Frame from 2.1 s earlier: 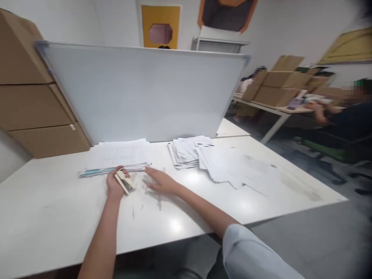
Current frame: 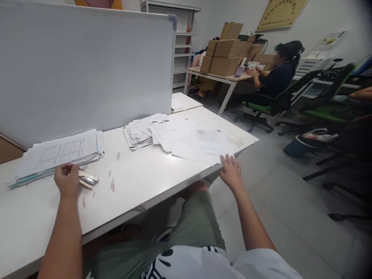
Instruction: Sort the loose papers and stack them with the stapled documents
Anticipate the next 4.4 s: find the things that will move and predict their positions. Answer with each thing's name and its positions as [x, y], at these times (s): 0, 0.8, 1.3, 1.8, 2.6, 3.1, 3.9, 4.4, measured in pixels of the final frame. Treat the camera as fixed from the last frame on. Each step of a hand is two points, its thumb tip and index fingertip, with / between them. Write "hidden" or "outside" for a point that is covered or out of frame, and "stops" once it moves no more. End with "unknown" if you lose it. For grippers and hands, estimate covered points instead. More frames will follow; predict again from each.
cream stapler: [85, 179] [115, 178] [116, 181] [117, 178] [110, 184] stops
document with map pictures and QR code: [208, 143] [195, 143] [199, 144] [209, 160] [182, 163] [158, 167] [146, 163] [147, 178]
left hand: [77, 167]/[71, 166] [115, 170]/[113, 175] [115, 173]/[111, 179] [114, 174]/[114, 175] [164, 164]/[172, 159] [164, 189]/[162, 186] [143, 188]/[140, 184] [129, 194]/[130, 192]
right hand: [224, 169]/[222, 157] [205, 162]/[201, 158] [174, 153]/[177, 142] [180, 182]/[180, 166] [194, 204]/[190, 191] [183, 212]/[173, 185] [181, 145]/[177, 144] [178, 166]/[175, 161]

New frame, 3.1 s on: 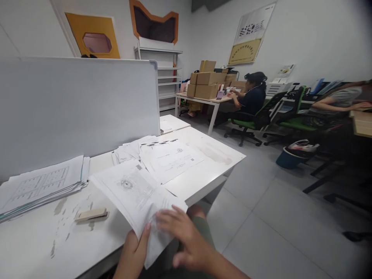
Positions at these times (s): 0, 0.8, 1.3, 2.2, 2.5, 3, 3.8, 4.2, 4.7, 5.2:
cream stapler: [92, 216] [92, 216] [92, 216] [92, 216] [92, 216] [89, 225] [98, 225] [98, 225] [98, 224] [98, 222]
document with map pictures and QR code: [138, 198] [130, 192] [132, 209] [151, 241] [143, 242] [133, 250] [142, 225] [159, 167] [115, 189] [73, 196]
left hand: [151, 223]/[150, 218] [127, 223]/[127, 217] [109, 234]/[114, 229] [101, 253]/[107, 262] [94, 253]/[94, 269] [109, 227]/[104, 209] [94, 229]/[91, 211] [57, 274]/[84, 250] [24, 238]/[59, 219] [17, 194]/[12, 183]
right hand: [169, 254]/[159, 218] [166, 170]/[163, 168] [165, 193]/[162, 187] [164, 229]/[165, 228] [157, 229]/[157, 228] [142, 229]/[142, 232] [149, 214]/[146, 212] [161, 174]/[161, 160] [120, 199]/[122, 189] [98, 216]/[103, 223]

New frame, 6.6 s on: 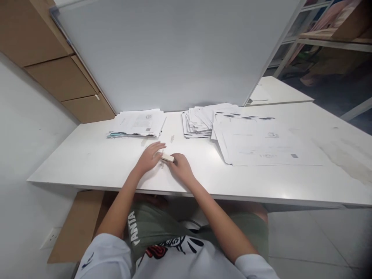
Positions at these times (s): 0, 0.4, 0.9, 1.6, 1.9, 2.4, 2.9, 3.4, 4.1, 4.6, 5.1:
cream stapler: [166, 157] [171, 157] [167, 161] [165, 162] [158, 161] [152, 162] [155, 154] [163, 154] [164, 158] stops
certificate with round seal and QR code: [271, 144] [271, 144] [271, 144] [271, 144] [271, 144] [271, 144] [271, 144] [271, 144] [296, 150] [273, 174] [228, 191]
left hand: [161, 153]/[166, 147] [169, 159]/[172, 152] [163, 157]/[168, 157] [159, 157]/[164, 160] [155, 142]/[154, 138] [157, 127]/[155, 119] [158, 126]/[160, 119] [164, 152]/[163, 153] [167, 155]/[165, 149] [178, 169]/[180, 166] [207, 209]/[202, 199]
right hand: [170, 162]/[168, 160] [172, 159]/[172, 162] [168, 163]/[165, 165] [167, 165]/[162, 164] [164, 164]/[159, 162] [158, 167]/[154, 163] [160, 156]/[164, 156] [166, 159]/[165, 158] [260, 165]/[254, 163] [233, 201]/[228, 194] [220, 243]/[216, 238]

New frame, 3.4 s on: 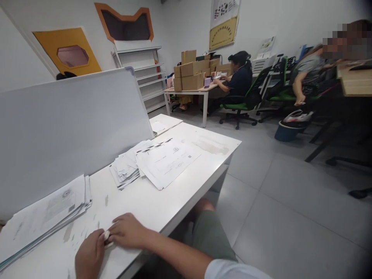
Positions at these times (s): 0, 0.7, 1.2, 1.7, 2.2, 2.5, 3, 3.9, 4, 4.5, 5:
cream stapler: [106, 236] [110, 241] [103, 246] stops
certificate with round seal and QR code: [172, 163] [186, 165] [174, 197] [165, 232] [178, 244] [173, 255] [165, 251] [170, 249] [175, 238] [165, 240] [161, 244]
left hand: [104, 235]/[106, 236] [110, 234]/[108, 227] [126, 244]/[128, 237] [172, 262]/[169, 252] [174, 276]/[170, 262] outside outside/[146, 278] [132, 271]/[126, 266] [126, 268]/[120, 262] [102, 275]/[104, 264] [127, 266]/[120, 252]
right hand: [111, 241]/[110, 240] [183, 183]/[182, 182] [180, 233]/[174, 231] outside [211, 207]/[209, 210] [211, 202]/[207, 204] [210, 227]/[205, 217] [212, 225]/[210, 223] [206, 224]/[205, 220] [198, 227]/[199, 224] [202, 228]/[200, 224]

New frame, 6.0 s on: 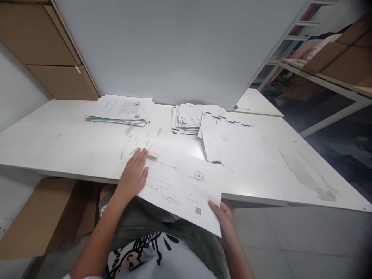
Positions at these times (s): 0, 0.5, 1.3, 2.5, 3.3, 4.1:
cream stapler: [148, 154] [141, 156] [144, 148] stops
certificate with round seal and QR code: [180, 186] [178, 187] [166, 124] [123, 103] stops
small white paper sheets: [230, 139] [230, 139] [230, 139] [230, 139] [230, 139] [244, 143]
left hand: [149, 168]/[151, 153] [155, 166]/[153, 153] [146, 151]/[148, 146] [147, 150]/[145, 149] [143, 144]/[143, 147] [143, 142]/[143, 145]
right hand: [209, 202]/[205, 199] [206, 200]/[199, 197] [201, 144]/[199, 142] [181, 118]/[178, 115] [226, 150]/[243, 154] [234, 157]/[245, 153]

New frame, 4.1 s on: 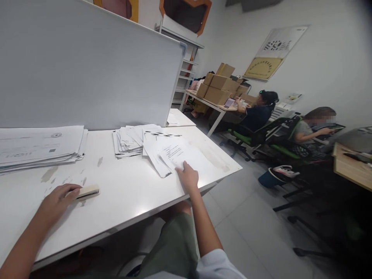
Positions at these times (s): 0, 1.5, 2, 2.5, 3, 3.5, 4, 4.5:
small white paper sheets: [180, 156] [128, 210] [135, 189] [138, 182] [138, 177] [142, 185] [140, 188] [120, 200]
left hand: [80, 188]/[81, 191] [117, 217]/[118, 209] [109, 193]/[107, 192] [119, 189]/[114, 189] [117, 189]/[111, 183] [118, 191]/[113, 182] [113, 199]/[110, 193] [78, 220]/[80, 208]
right hand: [178, 168]/[185, 162] [157, 211]/[158, 188] [159, 182]/[157, 173] [166, 175]/[164, 170] [165, 178]/[163, 174] [163, 183]/[162, 174] [160, 187]/[159, 181] [149, 192]/[147, 185]

